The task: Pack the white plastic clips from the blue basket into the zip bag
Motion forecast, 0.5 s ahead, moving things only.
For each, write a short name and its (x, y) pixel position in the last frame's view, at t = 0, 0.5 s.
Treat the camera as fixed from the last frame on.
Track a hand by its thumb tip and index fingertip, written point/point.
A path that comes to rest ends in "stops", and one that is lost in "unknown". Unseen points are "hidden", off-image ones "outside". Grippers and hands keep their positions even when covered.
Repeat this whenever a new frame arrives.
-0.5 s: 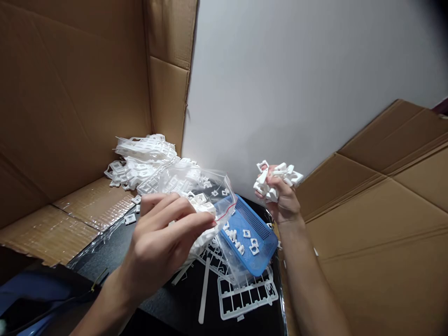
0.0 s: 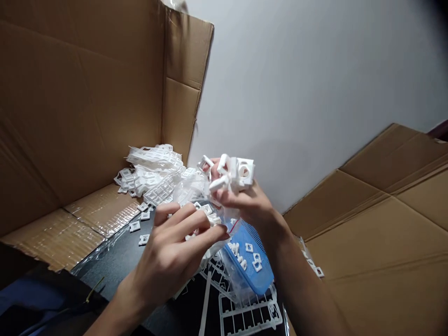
handful of white plastic clips: (230, 175) (210, 205)
right hand: (210, 196)/(215, 177) (215, 240)/(196, 196)

